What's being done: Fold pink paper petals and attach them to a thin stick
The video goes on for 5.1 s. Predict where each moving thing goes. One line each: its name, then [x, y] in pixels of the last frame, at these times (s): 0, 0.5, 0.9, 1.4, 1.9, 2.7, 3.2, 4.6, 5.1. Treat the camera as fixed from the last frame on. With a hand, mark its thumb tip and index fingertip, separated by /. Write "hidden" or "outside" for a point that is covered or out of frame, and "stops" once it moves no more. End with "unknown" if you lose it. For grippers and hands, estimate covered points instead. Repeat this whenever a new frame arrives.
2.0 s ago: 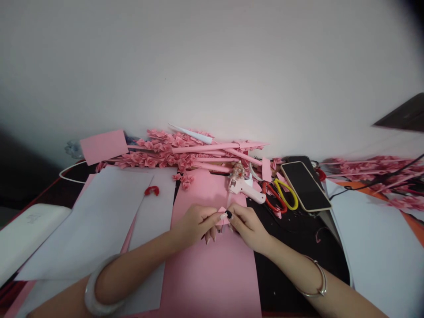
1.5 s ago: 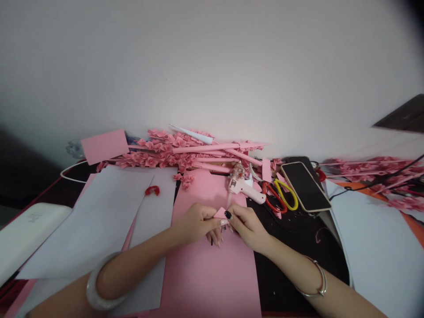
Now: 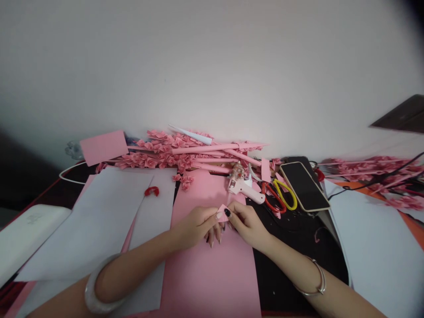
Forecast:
left hand: [223, 211]/[222, 230] [217, 210]/[215, 224] [223, 227]/[219, 234] [218, 206]/[217, 208] [217, 208]/[221, 218] [218, 210]/[217, 223] [220, 210]/[218, 222] [222, 209]/[223, 218] [220, 202]/[222, 211]
right hand: [226, 212]/[229, 222] [235, 204]/[236, 211] [225, 219]/[229, 228] [229, 210]/[230, 224] [231, 210]/[229, 204] [230, 214]/[223, 206] [232, 215]/[225, 204] [232, 210]/[223, 206] [231, 220]/[220, 204]

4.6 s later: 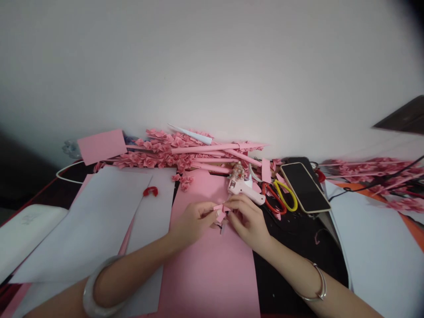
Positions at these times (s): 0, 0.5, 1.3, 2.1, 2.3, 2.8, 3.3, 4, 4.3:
small folded pink paper petal: [221, 213] [218, 211] [217, 211] [222, 224] [222, 224] [224, 212] [223, 206] [221, 211] [221, 211]
left hand: [222, 210]/[223, 219] [220, 203]/[222, 213] [221, 208]/[226, 211] [226, 222]/[224, 230] [226, 222]/[228, 230] [223, 213]/[228, 211] [214, 206]/[220, 200] [216, 212]/[222, 209] [216, 213]/[223, 210]
right hand: [232, 211]/[223, 207] [231, 222]/[220, 205] [231, 222]/[220, 206] [226, 216]/[233, 229] [228, 215]/[235, 228] [231, 207]/[237, 220] [229, 210]/[232, 220] [226, 218]/[228, 226] [226, 218]/[228, 227]

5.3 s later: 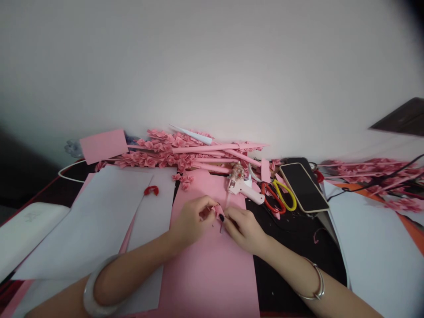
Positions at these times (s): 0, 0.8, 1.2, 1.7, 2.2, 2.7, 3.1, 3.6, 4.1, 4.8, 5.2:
left hand: [212, 212]/[218, 212] [220, 207]/[218, 229] [223, 211]/[220, 230] [226, 217]/[220, 230] [225, 216]/[220, 232] [225, 217]/[222, 229] [226, 220]/[221, 228] [225, 217]/[226, 226] [223, 214]/[226, 225] [224, 211]/[225, 223] [223, 208]/[225, 218]
right hand: [225, 219]/[227, 227] [228, 213]/[231, 225] [228, 214]/[229, 225] [228, 213]/[229, 225] [228, 213]/[229, 224] [229, 211]/[231, 224] [228, 213]/[229, 225] [229, 210]/[234, 223] [230, 210]/[234, 222] [228, 211]/[232, 222] [224, 217]/[228, 209]

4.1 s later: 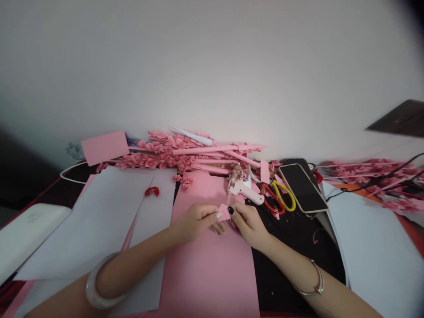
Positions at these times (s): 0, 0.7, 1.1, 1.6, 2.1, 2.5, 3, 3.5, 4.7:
right hand: [230, 211]/[234, 223] [228, 211]/[232, 223] [223, 217]/[228, 209] [224, 213]/[227, 213] [227, 207]/[232, 214] [228, 207]/[232, 214] [225, 211]/[230, 217] [225, 210]/[231, 218] [224, 212]/[230, 221]

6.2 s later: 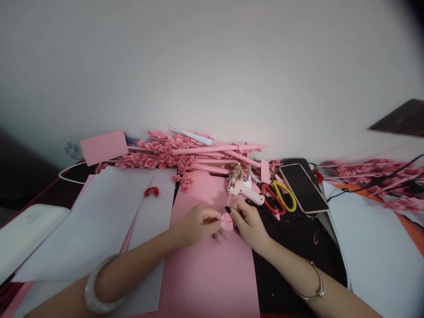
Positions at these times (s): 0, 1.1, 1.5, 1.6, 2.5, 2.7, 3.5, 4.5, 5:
small folded pink paper petal: [226, 222] [221, 207] [222, 207] [222, 207] [222, 210] [222, 210] [223, 210] [218, 213] [218, 212]
left hand: [224, 224]/[224, 235] [224, 211]/[226, 221] [223, 210]/[224, 221] [223, 210]/[224, 221] [224, 213]/[224, 222] [225, 215]/[224, 223] [226, 214]/[229, 223] [225, 218]/[223, 219] [223, 217]/[223, 220]

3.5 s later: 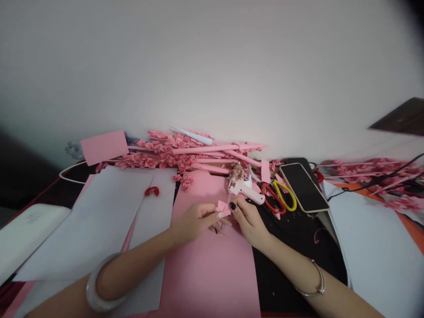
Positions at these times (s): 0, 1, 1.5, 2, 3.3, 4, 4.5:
small folded pink paper petal: [223, 209] [218, 212] [218, 212] [220, 211] [222, 217] [224, 220] [224, 230]
left hand: [227, 213]/[229, 222] [226, 217]/[224, 219] [223, 216]/[223, 220] [219, 214]/[220, 220] [227, 217]/[229, 224] [228, 225]/[229, 233] [228, 233]/[226, 238]
right hand: [232, 206]/[233, 216] [228, 212]/[228, 221] [228, 212]/[230, 213] [227, 216]/[224, 211] [234, 212]/[225, 221] [232, 210]/[231, 217] [223, 220]/[228, 232]

